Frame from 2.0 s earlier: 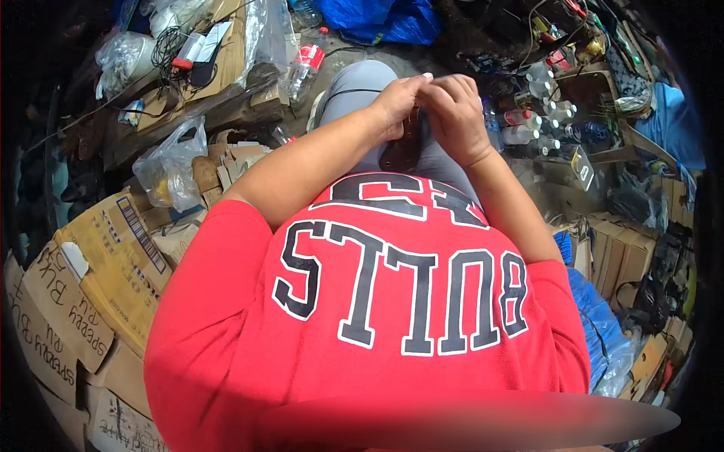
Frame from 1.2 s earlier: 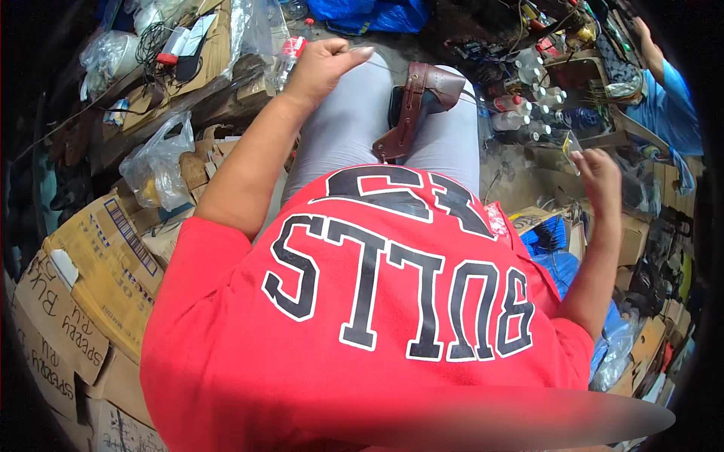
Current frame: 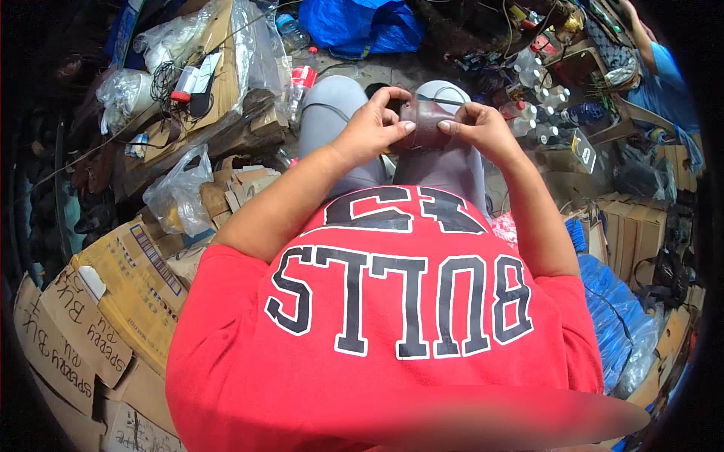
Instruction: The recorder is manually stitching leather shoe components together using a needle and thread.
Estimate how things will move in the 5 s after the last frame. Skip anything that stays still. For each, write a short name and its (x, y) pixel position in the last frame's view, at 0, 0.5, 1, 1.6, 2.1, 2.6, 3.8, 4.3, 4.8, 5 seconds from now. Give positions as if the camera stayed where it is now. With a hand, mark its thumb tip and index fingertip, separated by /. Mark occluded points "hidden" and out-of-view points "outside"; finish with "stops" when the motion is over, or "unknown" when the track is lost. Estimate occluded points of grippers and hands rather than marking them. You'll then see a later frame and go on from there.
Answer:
brown leather shoe upper: (427, 124) (433, 119) (429, 108) (428, 108) (427, 110) (428, 110) (428, 108) (413, 107) stops
dark stitching thread with needles: (330, 107) (330, 107) (330, 107) (450, 118) (448, 130) (444, 123) (440, 118) (399, 125) (379, 80) (357, 87)
left hand: (411, 120)/(412, 101) (423, 122)/(431, 86) (419, 107)/(416, 82) (421, 107)/(418, 81) (423, 111)/(426, 80) (423, 110)/(425, 81) (423, 108)/(422, 80) (369, 140)/(369, 129) unknown
right hand: (440, 126)/(455, 130) (453, 114)/(469, 101) (535, 142)/(532, 121) (464, 125)/(460, 119) (468, 138)/(464, 129) (458, 128)/(454, 119) (448, 123)/(449, 115) (442, 129)/(436, 119) (443, 131)/(433, 119) (438, 134)/(426, 121)

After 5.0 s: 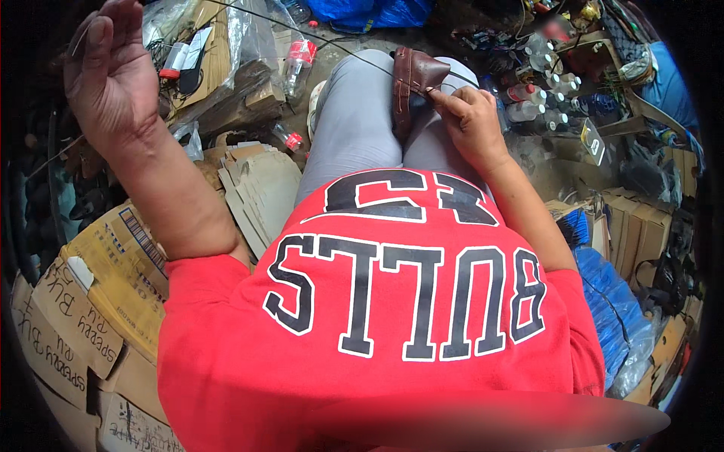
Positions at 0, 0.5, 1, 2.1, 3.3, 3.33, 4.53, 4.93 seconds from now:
brown leather shoe upper: (415, 81) (415, 81) (415, 81) (419, 78) (417, 78) (418, 79) (413, 90) (431, 93)
dark stitching thread with needles: (356, 56) (376, 89) (416, 85) (424, 90) hidden hidden (375, 101) (375, 101)
left hand: (90, 33)/(92, 17) (326, 42)/(333, 29) (390, 79)/(403, 75) (400, 89)/(414, 80) (396, 103)/(403, 104) (392, 103)/(401, 105) (314, 92)/(309, 61) (421, 85)/(423, 48)
right hand: (444, 110)/(431, 95) (452, 106)/(437, 91) (456, 96)/(435, 84) (439, 103)/(433, 83) (452, 103)/(447, 102) (454, 104)/(449, 103) (516, 115)/(526, 100) (455, 91)/(471, 56)

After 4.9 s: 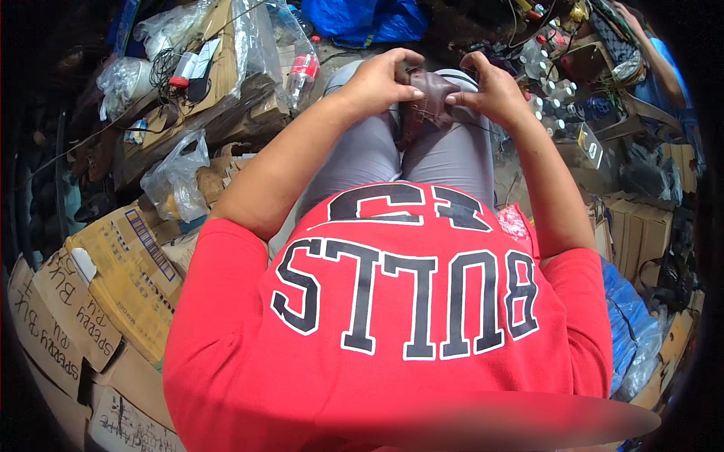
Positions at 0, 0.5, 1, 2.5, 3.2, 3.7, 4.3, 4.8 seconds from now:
dark stitching thread with needles: (455, 122) (457, 121) (445, 113) (420, 108) (426, 111) (426, 109) (421, 105) (414, 106)
left hand: (418, 94)/(418, 59) (422, 95)/(431, 67) (424, 96)/(433, 71) (389, 101)/(403, 94) (404, 109)/(414, 107) (395, 106)/(409, 101) (407, 107)/(413, 95) (381, 110)/(382, 89)
right hand: (450, 100)/(465, 65) (472, 131)/(466, 121) (457, 119)/(457, 111) (458, 121)/(440, 108) (460, 119)/(438, 108) (445, 120)/(436, 104) (429, 111)/(430, 105) (433, 113)/(429, 106)

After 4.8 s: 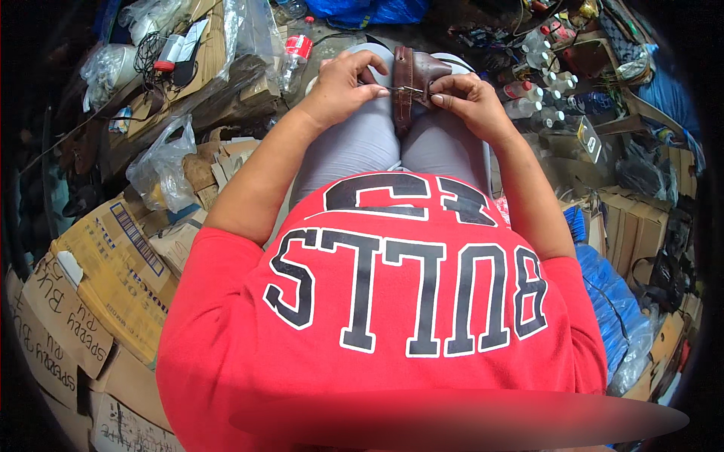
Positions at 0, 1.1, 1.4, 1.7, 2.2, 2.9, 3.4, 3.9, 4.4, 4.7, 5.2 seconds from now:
brown leather shoe upper: (415, 79) (410, 79) (410, 76) (413, 75) (420, 85) (406, 85) (406, 85) (406, 85) (417, 87) (426, 96) (431, 92)
dark stitching thread with needles: (414, 90) (414, 90) (408, 87) (415, 86) (434, 91) (420, 96) (359, 89) (355, 91) (463, 116) stops
left hand: (379, 94)/(380, 72) (391, 94)/(394, 80) (400, 91)/(400, 78) (397, 81)/(393, 75) (398, 87)/(409, 85) (365, 93)/(374, 93) (306, 56)/(308, 57) (287, 105)/(271, 104) (399, 72)/(390, 29) (423, 90)/(426, 50) (423, 82)/(430, 53)
right hand: (434, 99)/(429, 92) (427, 101)/(425, 86) (418, 94)/(420, 87) (429, 87)/(437, 87) (455, 96)/(450, 97) (450, 105)/(450, 104) (490, 54)/(485, 52) (520, 113)/(530, 116) (451, 67)/(453, 41) (442, 92)/(441, 44) (480, 99)/(470, 80)

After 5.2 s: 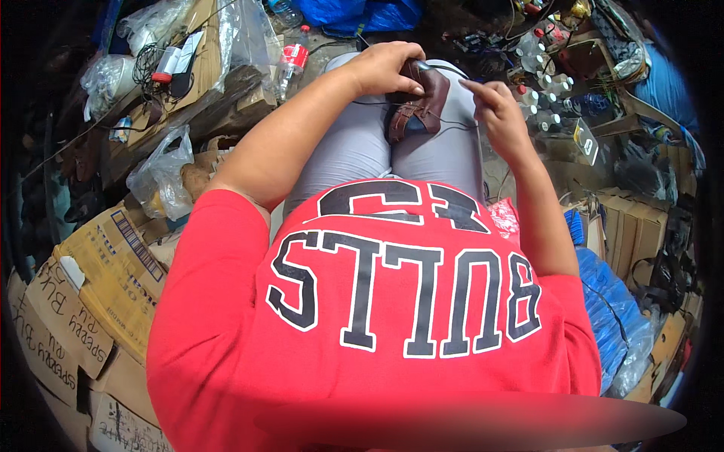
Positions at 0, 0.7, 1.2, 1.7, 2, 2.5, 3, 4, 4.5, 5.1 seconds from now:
brown leather shoe upper: (422, 99) (421, 97) (421, 98) (422, 99) (421, 98) (416, 94) (409, 92) (409, 92) (409, 87) (405, 94)
dark stitching thread with needles: (452, 122) (427, 109) (430, 109) (435, 109) (427, 108) (422, 106) (410, 104) (412, 104) (414, 100) (384, 97)
left hand: (415, 89)/(423, 60) (413, 88)/(419, 61) (412, 92)/(419, 59) (411, 93)/(417, 61) (412, 92)/(417, 61) (406, 81)/(410, 51) (385, 98)/(398, 92) (384, 107)/(400, 99) (402, 100)/(403, 91) (378, 95)/(390, 95)
right hand: (472, 105)/(462, 86) (450, 118)/(448, 108) (449, 117)/(449, 108) (449, 116)/(449, 108) (446, 115)/(442, 107) (434, 115)/(433, 105) (449, 116)/(431, 104) (431, 117)/(421, 101) (420, 105)/(422, 100) (434, 101)/(429, 99)

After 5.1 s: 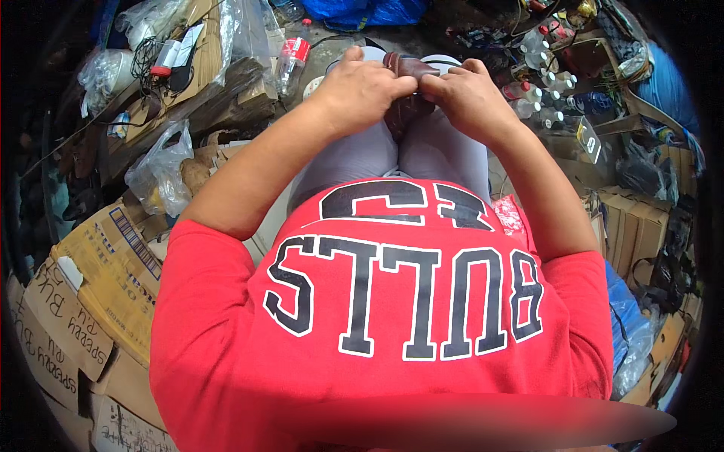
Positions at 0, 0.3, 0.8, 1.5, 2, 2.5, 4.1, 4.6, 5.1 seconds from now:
dark stitching thread with needles: (389, 91) (374, 91) (365, 87) (367, 92) (445, 88) (441, 91) (421, 88) stops
left hand: (382, 89)/(394, 89) (275, 97)/(277, 94) (230, 47)/(234, 58) (413, 76)/(422, 48) (413, 77)/(417, 54) (413, 78)/(417, 57) (393, 90)/(408, 83) (405, 95)/(404, 81) (394, 89)/(394, 81)
right hand: (439, 95)/(434, 93) (496, 108)/(495, 105) (520, 60)/(511, 62) (443, 82)/(456, 63) (460, 103)/(456, 92) (454, 98)/(449, 89) (457, 100)/(432, 86) (425, 91)/(424, 82) (439, 91)/(437, 86)

